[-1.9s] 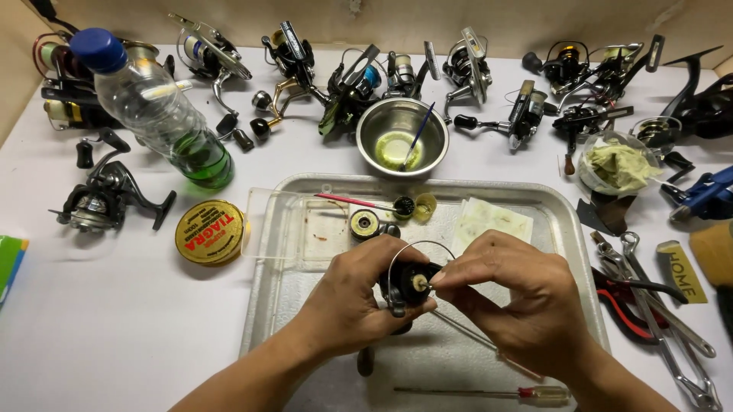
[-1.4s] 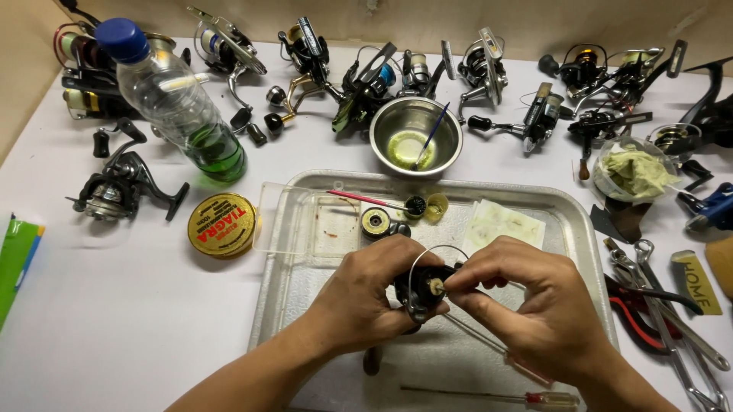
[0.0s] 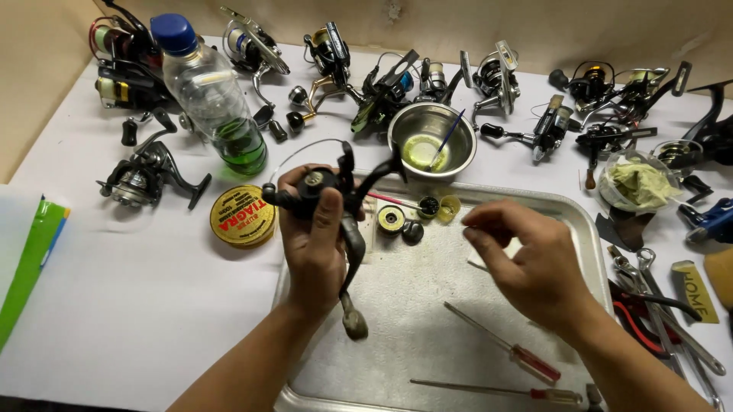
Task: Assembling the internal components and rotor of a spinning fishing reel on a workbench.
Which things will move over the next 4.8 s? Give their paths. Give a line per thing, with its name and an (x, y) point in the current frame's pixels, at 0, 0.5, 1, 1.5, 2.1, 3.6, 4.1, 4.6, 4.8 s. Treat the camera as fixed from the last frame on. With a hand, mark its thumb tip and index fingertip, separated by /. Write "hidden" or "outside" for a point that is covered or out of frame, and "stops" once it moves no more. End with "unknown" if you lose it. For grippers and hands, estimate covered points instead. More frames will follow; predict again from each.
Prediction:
black spinning reel body: (321, 197) (303, 194) (315, 194) (349, 199) (431, 265) (441, 278) (440, 293) stops
metal reel spool: (391, 220) (382, 222) (408, 206) (513, 186) (513, 254) (507, 268) (488, 299) stops
left hand: (330, 194)/(324, 176) (307, 194)/(297, 175) (313, 195)/(306, 178) (359, 205)/(352, 190) (437, 281)/(422, 257) (447, 290)/(431, 271) (449, 303)/(431, 287) stops
right hand: (468, 238)/(466, 222) (396, 236)/(391, 215) (409, 224)/(400, 191) (525, 209)/(522, 166) (535, 268)/(517, 228) (498, 278)/(511, 246) (485, 303)/(478, 274) (484, 305)/(475, 279) (484, 306)/(478, 280)

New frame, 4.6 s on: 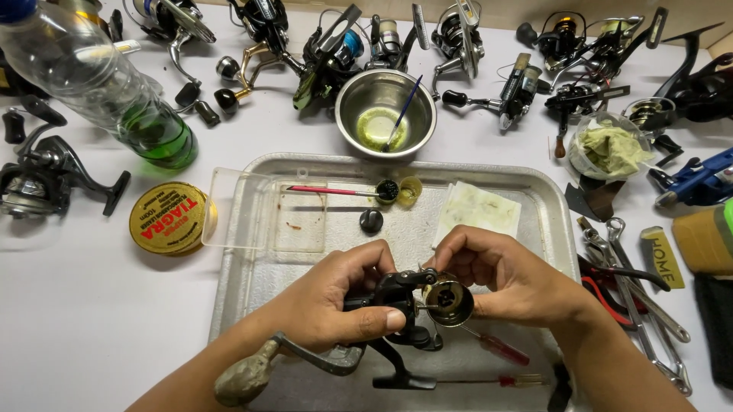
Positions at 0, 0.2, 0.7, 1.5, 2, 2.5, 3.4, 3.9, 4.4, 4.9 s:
black spinning reel body: (395, 303) (395, 304) (395, 303) (395, 302) (396, 301) (396, 303) (363, 254) (312, 270) (308, 299) (296, 286)
metal reel spool: (448, 301) (450, 302) (451, 299) (456, 288) (456, 288) (456, 284) (480, 228) (479, 222) (472, 228) (474, 229)
left hand: (402, 318)/(382, 294) (402, 317)/(384, 296) (403, 316)/(385, 295) (404, 315)/(385, 295) (403, 317)/(384, 294) (405, 318)/(385, 295) (368, 281)/(383, 231) (330, 289)/(324, 245) (331, 319)/(320, 274) (315, 305)/(292, 259)
right hand: (444, 304)/(435, 274) (444, 305)/(438, 275) (446, 303)/(442, 273) (450, 295)/(453, 262) (447, 296)/(452, 261) (446, 293)/(451, 258) (473, 258)/(479, 209) (473, 250)/(483, 205) (466, 255)/(475, 203) (462, 260)/(475, 210)

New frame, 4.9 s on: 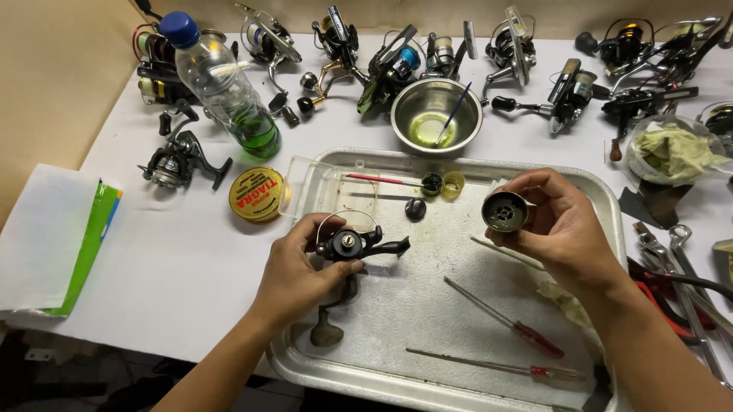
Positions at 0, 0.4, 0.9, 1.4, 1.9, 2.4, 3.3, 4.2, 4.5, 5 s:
metal reel spool: (505, 212) (503, 212) (492, 232) (452, 307) (439, 353) (315, 188) (315, 207) (479, 360) (471, 388) (426, 333)
stainless steel bowl: (436, 117) (436, 117) (436, 117) (436, 117) (436, 117) (435, 117) (433, 116) (520, 190) (486, 243) (468, 253)
blue-handled brush: (454, 113) (454, 113) (454, 113) (454, 113) (454, 113) (454, 113) (454, 113) (529, 179) (493, 230) (477, 240)
short red-handled screwdriver: (510, 322) (510, 322) (510, 322) (510, 322) (510, 322) (510, 322) (510, 322) (510, 322) (514, 327) (487, 318)
left hand: (360, 265)/(345, 226) (363, 262)/(330, 206) (373, 307)/(347, 279) (465, 330)/(455, 280) (425, 365)/(430, 337) (347, 212)/(306, 168) (347, 222)/(309, 180) (467, 374)/(473, 338) (452, 400)/(466, 362) (420, 363)/(442, 313)
right hand: (492, 239)/(508, 195) (487, 240)/(494, 193) (484, 266)/(493, 208) (465, 337)/(460, 275) (508, 182)/(496, 174) (472, 104)/(488, 93) (465, 112)/(473, 94) (564, 175)/(574, 153) (527, 226)/(529, 204) (505, 238)/(508, 216)

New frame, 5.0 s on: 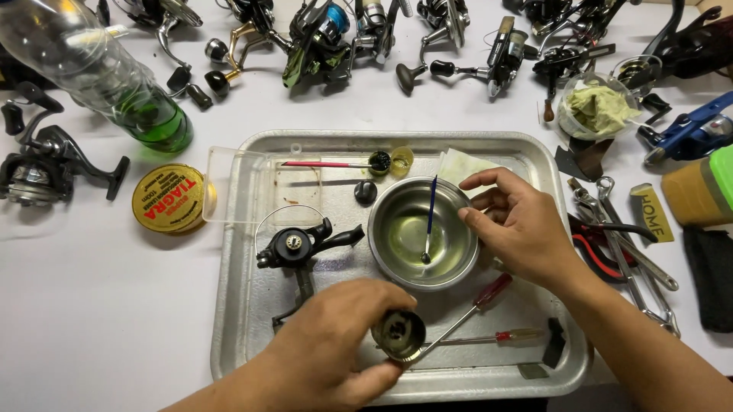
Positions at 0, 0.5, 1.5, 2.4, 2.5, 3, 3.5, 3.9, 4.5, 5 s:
metal reel spool: (399, 334) (407, 230) (411, 241) (417, 249) (418, 249) (420, 251) (419, 252) (419, 252) (422, 256) (422, 263)
blue-handled brush: (431, 217) (447, 213) (488, 202) (473, 270) (474, 265) (468, 270) (476, 265) (469, 264) (473, 274) (474, 267)
left hand: (396, 367)/(413, 309) (417, 262)/(413, 203) (414, 268)/(408, 214) (419, 273)/(413, 222) (419, 275)/(415, 222) (418, 276)/(415, 225) (419, 277)/(415, 225) (418, 278)/(418, 225) (421, 282)/(421, 229) (425, 288)/(420, 235)
right hand: (460, 213)/(460, 190) (433, 215)/(431, 204) (475, 204)/(484, 194) (456, 270)/(466, 254) (461, 264)/(473, 247) (458, 271)/(463, 255) (466, 264)/(475, 251) (463, 263)/(472, 249) (464, 272)/(475, 260) (467, 265)/(475, 254)

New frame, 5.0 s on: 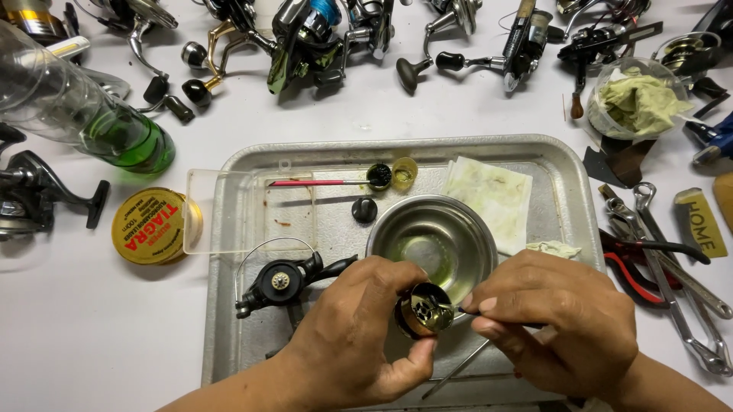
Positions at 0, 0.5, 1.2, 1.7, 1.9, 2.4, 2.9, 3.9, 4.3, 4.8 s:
metal reel spool: (425, 310) (423, 306) (423, 306) (427, 307) (433, 312) (428, 305) (419, 292) (416, 292) (420, 291) (423, 293)
blue-handled brush: (487, 315) (478, 305) (484, 323) (479, 303) (480, 337) (469, 331) (560, 274) (469, 250) (546, 267) (472, 303)
left hand: (429, 337)/(421, 279) (428, 334)/(420, 278) (427, 333)/(423, 278) (426, 337)/(424, 277) (427, 340)/(429, 284) (419, 318)/(425, 275) (415, 314)/(424, 267) (417, 321)/(403, 269) (426, 321)/(406, 267) (422, 323)/(414, 271)
right hand: (478, 323)/(487, 310) (476, 321)/(484, 308) (488, 335)/(491, 319) (479, 318)/(490, 306) (478, 353)/(484, 339) (473, 350)/(481, 339) (569, 277)/(586, 266) (454, 256)/(456, 243) (531, 265)/(544, 249) (489, 318)/(495, 307)

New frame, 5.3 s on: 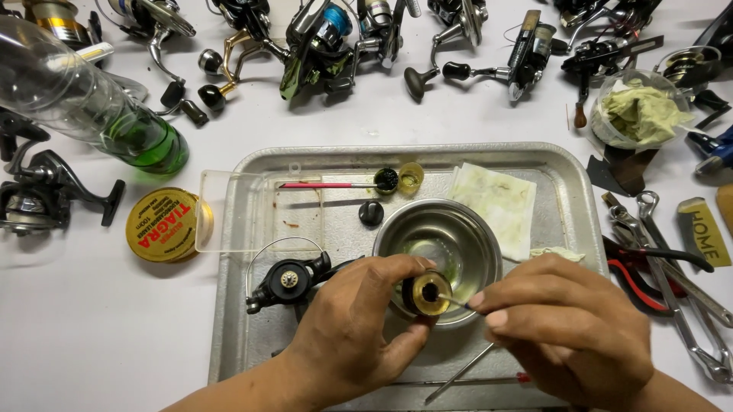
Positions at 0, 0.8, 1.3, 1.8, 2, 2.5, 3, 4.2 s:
metal reel spool: (427, 293) (416, 280) (420, 270) (429, 281) (429, 282) (431, 288) (429, 289) (414, 271)
blue-handled brush: (472, 306) (460, 271) (532, 262) (461, 288) (461, 291) (461, 304) (469, 295) (455, 276)
left hand: (425, 321)/(421, 268) (425, 306)/(403, 259) (416, 293)/(413, 249) (418, 295)/(423, 257) (424, 302)/(424, 258) (425, 307)/(428, 264) (420, 310)/(426, 265) (406, 282)/(406, 255)
right hand: (490, 331)/(494, 319) (445, 280)/(446, 270) (504, 266)/(533, 252) (460, 295)/(471, 292) (467, 296)/(476, 297) (466, 317)/(473, 312) (469, 302)/(489, 299) (453, 279)/(451, 268)

